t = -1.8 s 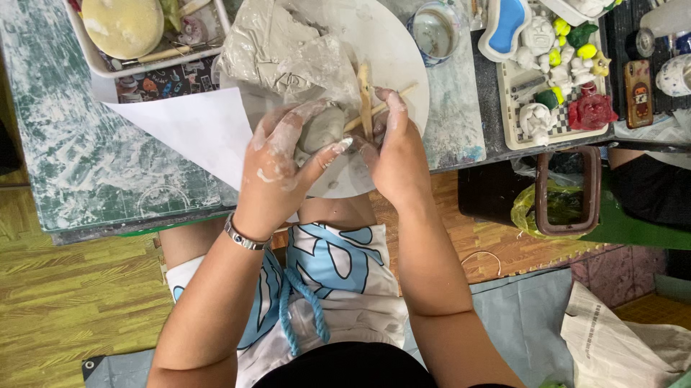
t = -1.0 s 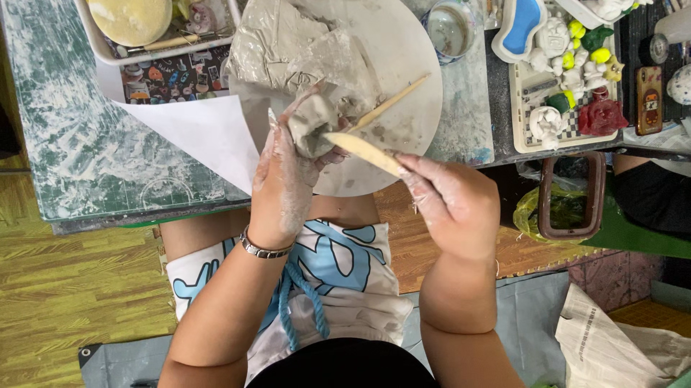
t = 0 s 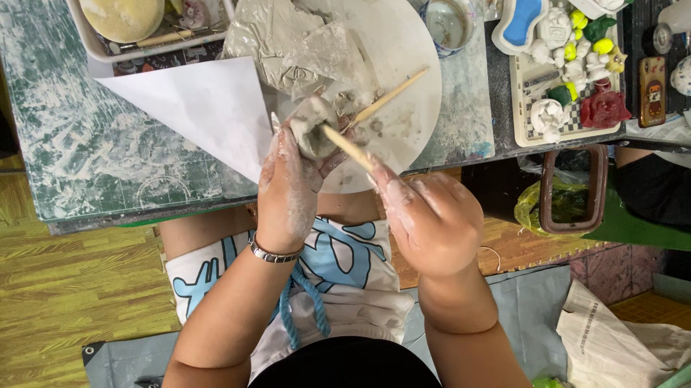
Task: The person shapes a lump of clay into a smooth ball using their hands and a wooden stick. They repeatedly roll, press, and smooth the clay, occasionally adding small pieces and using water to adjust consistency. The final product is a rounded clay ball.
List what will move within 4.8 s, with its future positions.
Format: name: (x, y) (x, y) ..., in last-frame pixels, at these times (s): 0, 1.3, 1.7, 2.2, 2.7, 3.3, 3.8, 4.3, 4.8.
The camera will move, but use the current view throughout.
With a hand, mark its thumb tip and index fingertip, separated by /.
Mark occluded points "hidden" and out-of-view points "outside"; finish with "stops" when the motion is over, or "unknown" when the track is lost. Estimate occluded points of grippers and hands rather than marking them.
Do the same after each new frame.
hollowed gray clay lump: (313, 127) (317, 132) (314, 127) (317, 131) (315, 130) (320, 143) (323, 147) (328, 148) (326, 152)
flat wooden sculpting knife: (352, 150) (355, 146) (350, 157) (360, 146) (350, 159) (356, 144) (358, 150) (342, 163) (356, 139)
left hand: (281, 130)/(316, 106) (285, 132)/(315, 112) (288, 134)/(313, 111) (290, 137)/(309, 111) (289, 136)/(307, 109) (283, 131)/(324, 127) (295, 133)/(327, 137) (290, 136)/(326, 137) (289, 143)/(326, 136)
right hand: (377, 172)/(385, 174) (389, 184)/(385, 164) (380, 184)/(381, 172) (388, 167)/(393, 160) (384, 180)/(387, 175) (388, 170)/(402, 171) (396, 169)/(411, 174) (385, 174)/(383, 158) (393, 159)/(396, 148)

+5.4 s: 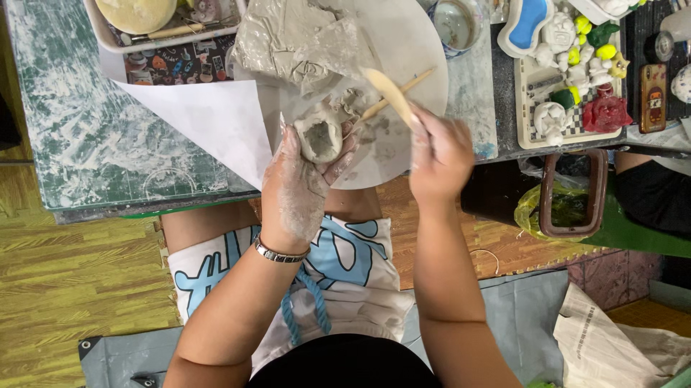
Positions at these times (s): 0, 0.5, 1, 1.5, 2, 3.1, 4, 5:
hollowed gray clay lump: (318, 137) (326, 140) (335, 150) (354, 166) (346, 158) (348, 166) (324, 152) (340, 162)
flat wooden sculpting knife: (392, 95) (345, 112) stops
left hand: (282, 131)/(321, 112) (290, 136)/(329, 118) (300, 148)/(332, 140) (322, 163)/(350, 158) (321, 155)/(346, 159) (316, 159)/(342, 150) (294, 148)/(324, 128) (321, 163)/(341, 145)
right hand: (413, 127)/(414, 110) (372, 110)/(382, 81) (326, 185)/(340, 106) (369, 129)/(355, 130) (347, 152)/(345, 128) (339, 191)/(334, 139) (333, 222)/(334, 175) (349, 217)/(356, 175)

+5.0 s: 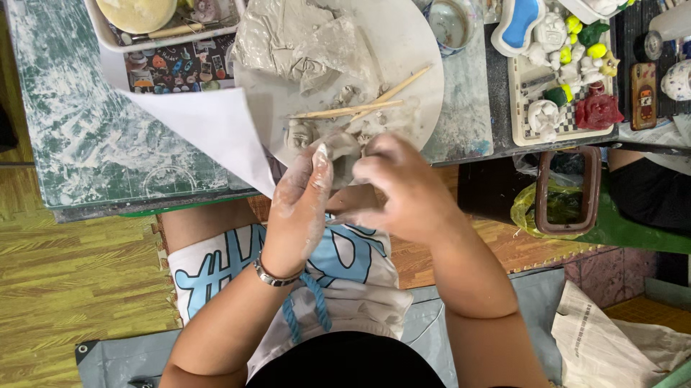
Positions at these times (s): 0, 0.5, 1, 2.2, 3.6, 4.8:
hollowed gray clay lump: (342, 162) (345, 167) (344, 177) (329, 191) (344, 180) (348, 189)
left hand: (324, 162)/(342, 145) (326, 167)/(349, 145) (324, 178)/(346, 155) (328, 167)/(349, 167) (320, 194)/(299, 118) (353, 192)/(349, 144)
right hand: (351, 216)/(358, 174) (345, 224)/(348, 188) (337, 223)/(332, 188) (331, 242)/(331, 211) (377, 194)/(334, 130) (353, 226)/(350, 158)

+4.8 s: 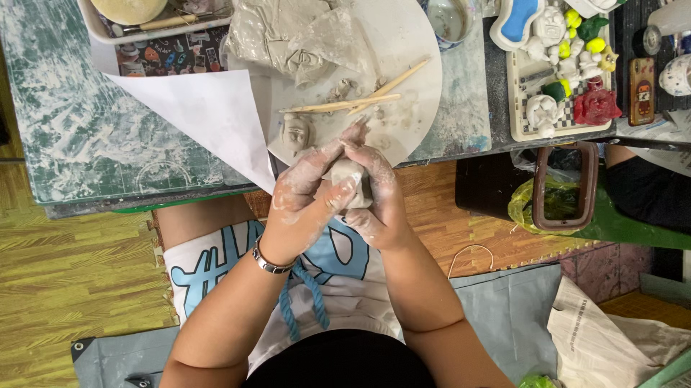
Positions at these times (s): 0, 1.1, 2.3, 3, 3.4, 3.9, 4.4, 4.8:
hollowed gray clay lump: (350, 183) (335, 185) (331, 223) (321, 226) (326, 203) (325, 203) (307, 192) (307, 188)
left hand: (354, 186)/(351, 137) (300, 144)/(333, 139) (302, 202)/(315, 211) (297, 179)/(327, 208) (318, 206)/(328, 182) (338, 223)/(330, 190) (312, 198)/(323, 185) (310, 197)/(318, 169)
right hand: (354, 221)/(352, 152) (307, 220)/(331, 146) (337, 280)/(322, 191) (336, 266)/(338, 200) (322, 207)/(328, 151) (333, 201)/(325, 158) (328, 194)/(317, 164) (322, 182)/(312, 145)

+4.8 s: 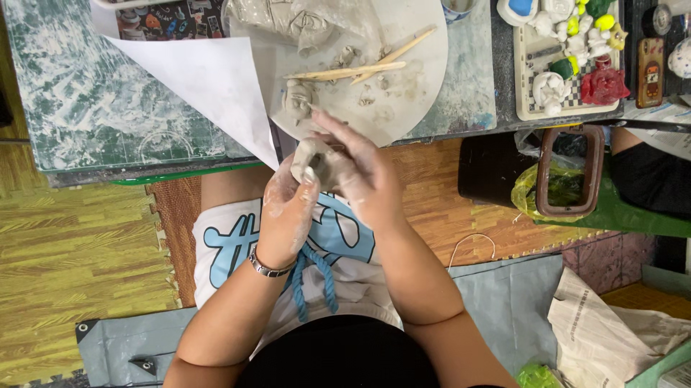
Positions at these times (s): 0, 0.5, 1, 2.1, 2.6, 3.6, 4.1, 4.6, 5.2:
hollowed gray clay lump: (311, 161) (315, 168) (314, 186) (318, 181) (326, 169) (347, 160) (378, 143) (370, 139) (359, 142)
paper sheet with printed photo collage: (205, 75) (205, 75) (205, 75) (205, 75) (205, 75) (205, 75) (205, 75) (190, 77) (190, 91)
small carved oval clay piece: (298, 99) (298, 99) (298, 99) (298, 99) (298, 99) (298, 99) (300, 89) (247, 60) (247, 60)
left hand: (314, 169)/(322, 142) (322, 175)/(326, 161) (292, 160)/(326, 183) (310, 152)/(320, 182) (318, 177)/(332, 161) (325, 163)/(334, 172) (308, 145)/(317, 95) (295, 163)/(232, 97) (185, 153)/(140, 101)
right hand: (326, 154)/(316, 116) (324, 167)/(310, 136) (350, 237)/(374, 193) (357, 217)/(367, 194) (329, 171)/(314, 136) (328, 194)/(347, 124) (341, 150)/(380, 105) (338, 149)/(371, 107) (331, 157)/(358, 114)

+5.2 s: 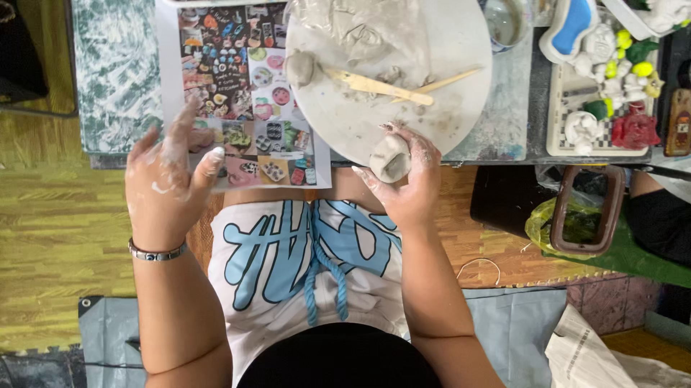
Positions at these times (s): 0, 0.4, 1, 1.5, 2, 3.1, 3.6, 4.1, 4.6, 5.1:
hollowed gray clay lump: (390, 160) (360, 159) (352, 161) (234, 119) (220, 110) (235, 106) (234, 109) (235, 111) (236, 109) (240, 112)
paper sheet with printed photo collage: (243, 95) (241, 108) (240, 107) (220, 100) stops
left hand: (226, 151)/(193, 98) (162, 167)/(148, 127) (194, 162)/(159, 135) (184, 123)/(186, 97) (202, 99)/(191, 68) (231, 105)/(210, 72) (238, 116)/(201, 58) (227, 112)/(181, 45) (223, 107)/(171, 45) (184, 93)/(185, 55)
right hand: (360, 170)/(393, 133) (332, 169)/(375, 127) (316, 177)/(374, 137) (225, 149)/(230, 90) (231, 133)/(218, 62) (234, 126)/(225, 80) (234, 125)/(218, 87) (229, 128)/(216, 90) (224, 127)/(205, 83) (235, 131)/(218, 98)

